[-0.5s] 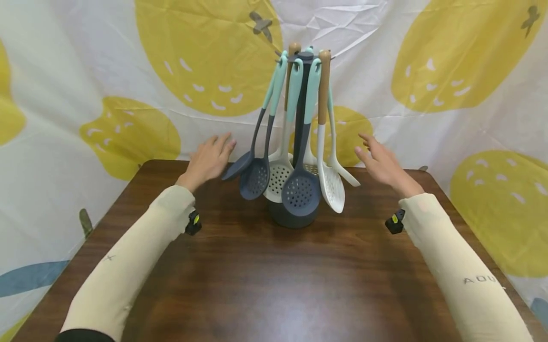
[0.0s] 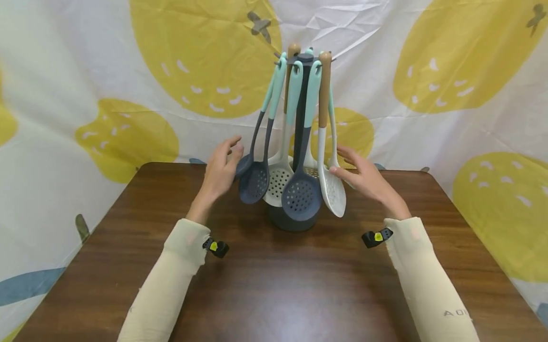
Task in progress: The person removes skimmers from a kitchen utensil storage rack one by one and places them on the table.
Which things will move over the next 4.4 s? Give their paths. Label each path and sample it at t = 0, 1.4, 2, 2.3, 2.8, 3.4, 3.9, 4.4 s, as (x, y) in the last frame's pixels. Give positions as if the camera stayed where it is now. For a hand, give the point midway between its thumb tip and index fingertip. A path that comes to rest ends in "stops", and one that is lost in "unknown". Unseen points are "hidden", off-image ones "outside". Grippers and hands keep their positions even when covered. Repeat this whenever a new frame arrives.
cream oval skimmer with mint handle: (334, 148) (339, 147) (348, 139) (361, 137) (388, 153) (438, 187) (445, 211) (443, 211)
left hand: (241, 143) (253, 157) stops
right hand: (327, 157) (328, 162) (331, 160) (342, 160) (368, 172) (422, 202) (436, 225) (435, 223)

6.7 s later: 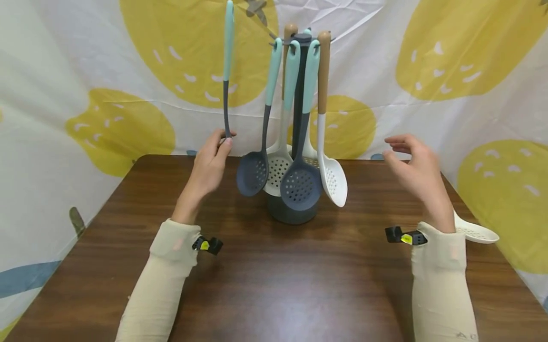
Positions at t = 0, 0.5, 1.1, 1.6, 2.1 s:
dark gray oval skimmer with mint handle: (226, 109) (171, 126) (145, 172) (142, 188) (144, 189)
left hand: (232, 139) (181, 145) (146, 188) (140, 197) (141, 197)
right hand: (373, 148) (349, 155) (324, 159) (313, 164) (313, 163)

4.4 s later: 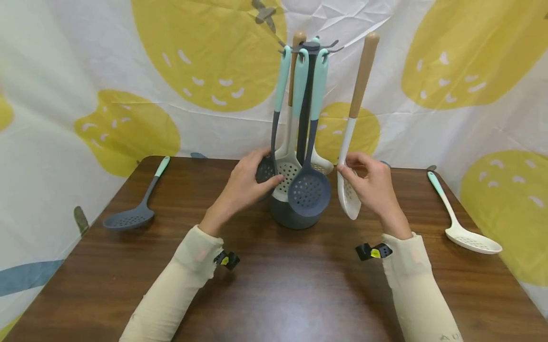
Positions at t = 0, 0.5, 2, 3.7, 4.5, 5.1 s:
white skimmer with wooden handle: (346, 142) (398, 151) (418, 207) (422, 211) (420, 214) (419, 216)
small dark gray skimmer with mint handle: (273, 139) (274, 139) (274, 139) (274, 139) (273, 137) (254, 126)
left hand: (274, 164) (274, 164) (274, 164) (274, 164) (273, 164) (260, 156)
right hand: (332, 164) (379, 169) (410, 218) (407, 214) unknown

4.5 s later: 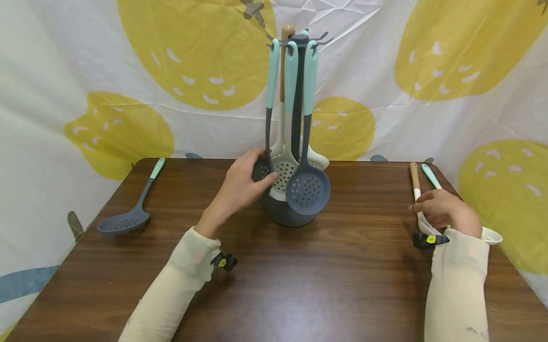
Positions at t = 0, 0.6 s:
small dark gray skimmer with mint handle: (267, 136) (248, 125)
left hand: (269, 163) (255, 156)

